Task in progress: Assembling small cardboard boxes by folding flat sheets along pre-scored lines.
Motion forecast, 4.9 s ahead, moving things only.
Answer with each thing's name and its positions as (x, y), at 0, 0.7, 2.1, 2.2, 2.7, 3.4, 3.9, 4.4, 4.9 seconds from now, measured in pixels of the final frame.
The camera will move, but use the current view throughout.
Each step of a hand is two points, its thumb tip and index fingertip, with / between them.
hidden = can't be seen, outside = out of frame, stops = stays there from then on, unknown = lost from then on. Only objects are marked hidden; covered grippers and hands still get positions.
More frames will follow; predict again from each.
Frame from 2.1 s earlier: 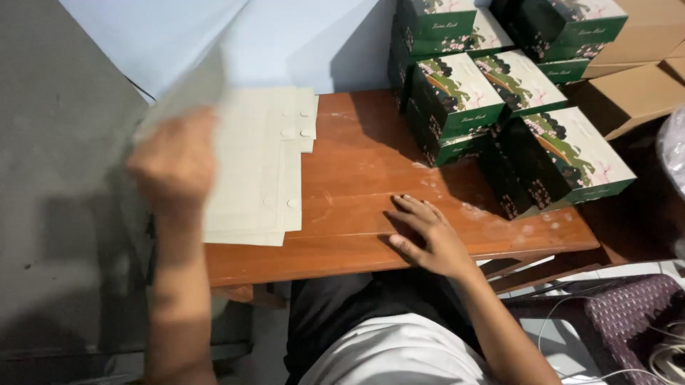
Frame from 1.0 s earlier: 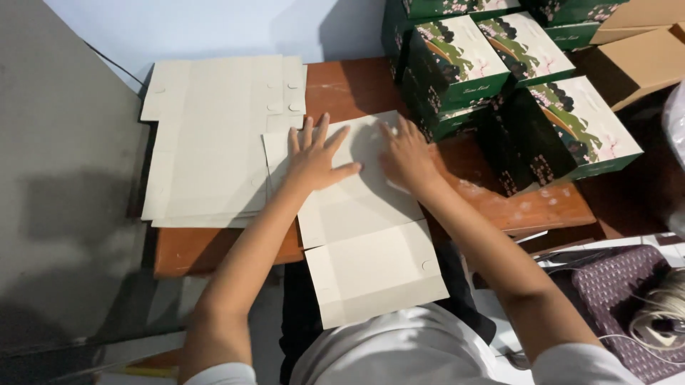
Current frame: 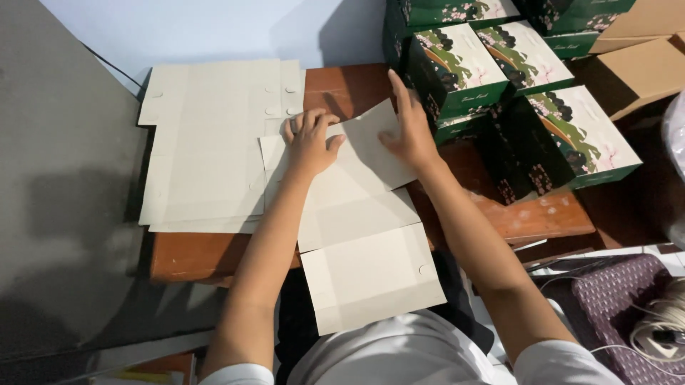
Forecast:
cardboard box blank, pale inside and green outside: (353, 218) (354, 221) (359, 221) (358, 221) (359, 220) (358, 221) (362, 216) (371, 215) (371, 213)
left hand: (341, 139)/(334, 123) (341, 146)/(350, 134) (314, 164)/(272, 129) (316, 159)/(298, 124) (344, 171)/(321, 139) (333, 195)/(327, 169) (347, 198)/(333, 165) (369, 194)/(353, 148) (382, 199)/(371, 161)
right hand: (383, 134)/(393, 68) (382, 151)/(367, 133) (379, 138)/(377, 107) (375, 139)/(365, 122) (335, 152)/(322, 128) (335, 153)/(323, 124) (393, 187)/(420, 140) (384, 192)/(387, 148) (385, 176)/(381, 132)

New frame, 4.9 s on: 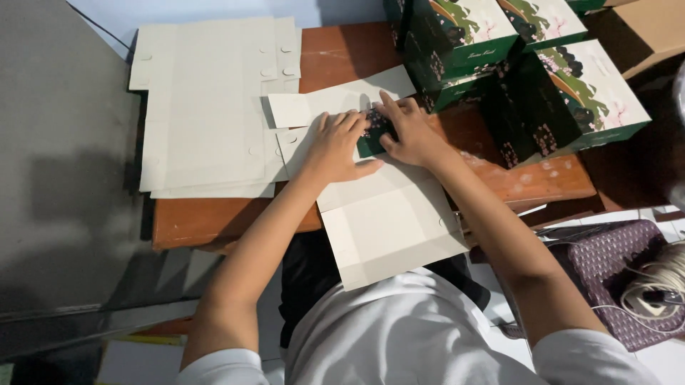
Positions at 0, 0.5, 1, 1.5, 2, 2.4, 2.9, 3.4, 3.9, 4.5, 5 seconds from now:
left hand: (380, 164)/(369, 126) (392, 177)/(379, 119) (387, 183)/(383, 114) (339, 179)/(274, 154) (364, 175)/(344, 136) (359, 179)/(333, 142) (349, 192)/(342, 164) (344, 167)/(316, 122) (356, 180)/(358, 150) (386, 192)/(393, 162) (385, 191)/(394, 161)
right hand: (384, 141)/(380, 95) (404, 171)/(399, 119) (385, 167)/(392, 113) (410, 139)/(419, 115) (409, 140)/(407, 127) (340, 143)/(327, 124) (346, 141)/(327, 125) (384, 158)/(388, 116) (406, 178)/(425, 171) (384, 205)/(397, 142) (403, 237)/(414, 177)

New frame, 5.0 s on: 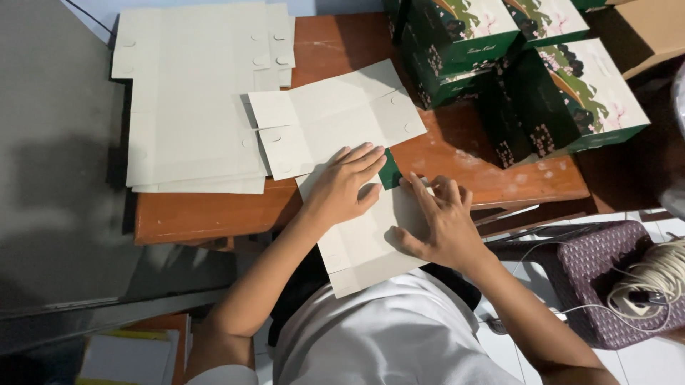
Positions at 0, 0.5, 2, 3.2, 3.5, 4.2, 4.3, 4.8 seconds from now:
cardboard box blank, pale inside and green outside: (359, 176) (359, 177) (357, 180) (352, 177) (351, 175) (315, 103) stops
left hand: (379, 187)/(389, 156) (348, 205)/(355, 173) (344, 200)/(325, 185) (310, 183)/(254, 143) (301, 167)/(271, 138) (248, 89)/(222, 72) (302, 102)/(283, 74) (363, 166)/(363, 131)
right hand: (396, 235)/(409, 174) (406, 180)/(410, 129) (352, 203)/(335, 164) (400, 141)/(419, 99) (401, 131)/(409, 106) (370, 142)/(392, 113) (374, 141)/(390, 116) (364, 153)/(369, 123)

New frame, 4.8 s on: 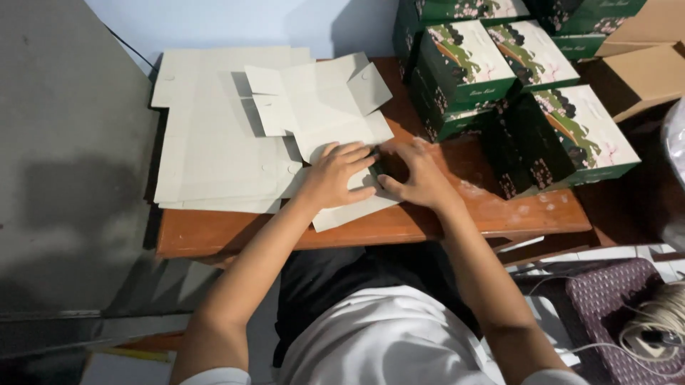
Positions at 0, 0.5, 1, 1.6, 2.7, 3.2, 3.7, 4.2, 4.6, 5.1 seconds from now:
left hand: (375, 192)/(376, 160) (375, 194)/(376, 161) (373, 200)/(374, 149) (340, 212)/(309, 184) (340, 212)/(343, 200) (347, 211)/(331, 175) (354, 240)/(339, 207) (371, 229)/(322, 164) (307, 194)/(293, 161) (394, 228)/(385, 199)
right hand: (377, 180)/(383, 153) (391, 206)/(392, 159) (380, 199)/(389, 149) (402, 176)/(401, 156) (353, 197)/(333, 176) (351, 199)/(333, 175) (351, 198)/(332, 176) (352, 199)/(338, 171) (392, 193)/(416, 171) (401, 214)/(418, 195)

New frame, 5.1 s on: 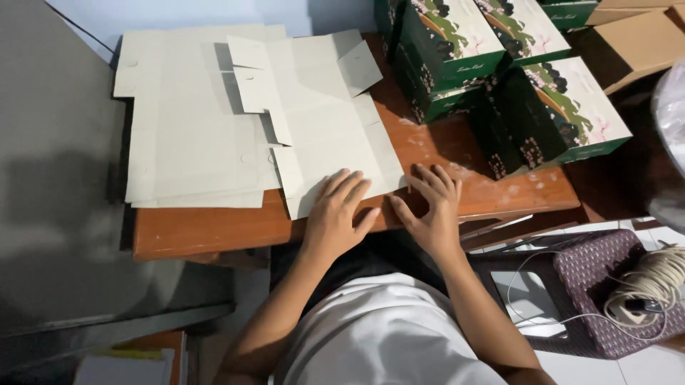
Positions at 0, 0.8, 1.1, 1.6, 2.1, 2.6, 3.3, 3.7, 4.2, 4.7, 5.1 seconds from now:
cardboard box blank, pale inside and green outside: (319, 120) (318, 120) (319, 119) (323, 118) (325, 116) (312, 125) (309, 127) (318, 131) (326, 134) (340, 162) (343, 159)
left hand: (381, 213)/(371, 183) (377, 208)/(376, 181) (377, 212)/(378, 186) (328, 222)/(314, 198) (357, 223)/(340, 188) (338, 235)/(337, 214) (340, 227)/(343, 205) (358, 238)/(353, 241) (321, 184)/(325, 183) (378, 262)/(411, 224) (325, 127)/(316, 79)
right hand: (389, 198)/(405, 177) (377, 222)/(386, 182) (380, 213)/(390, 185) (396, 178)/(398, 159) (394, 177)/(396, 161) (395, 179)/(396, 162) (403, 173)/(406, 154) (399, 161)/(413, 133) (413, 140)/(433, 96) (404, 178)/(419, 148) (417, 157)/(425, 115)

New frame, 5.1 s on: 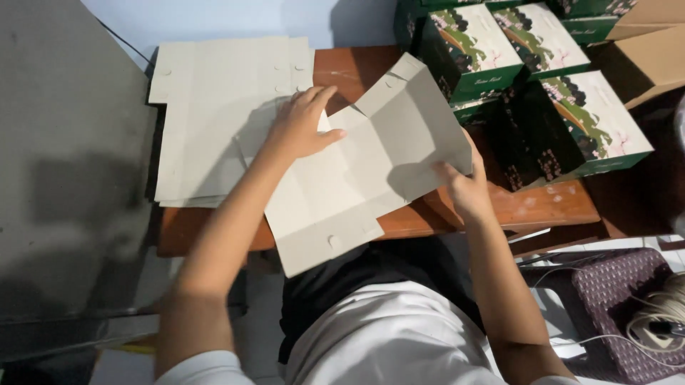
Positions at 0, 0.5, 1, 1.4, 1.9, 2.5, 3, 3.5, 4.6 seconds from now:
cardboard box blank, pale inside and green outside: (359, 166) (364, 172) (363, 175) (362, 161) (361, 173) (363, 173) (359, 179) (370, 166) (373, 145)
left hand: (342, 134)/(335, 89) (347, 138)/(346, 123) (355, 134)/(342, 130) (336, 130)/(332, 127) (338, 132)/(328, 133) (310, 146)/(317, 108) (325, 139)/(316, 141) (314, 126)/(316, 134) (328, 126)/(327, 132)
right hand: (432, 165)/(440, 124) (447, 151)/(477, 114) (437, 153)/(482, 125) (446, 124)/(459, 115) (435, 132)/(437, 98) (330, 145)/(333, 129) (325, 148)/(323, 140) (331, 138)/(327, 130) (330, 139)/(332, 142)

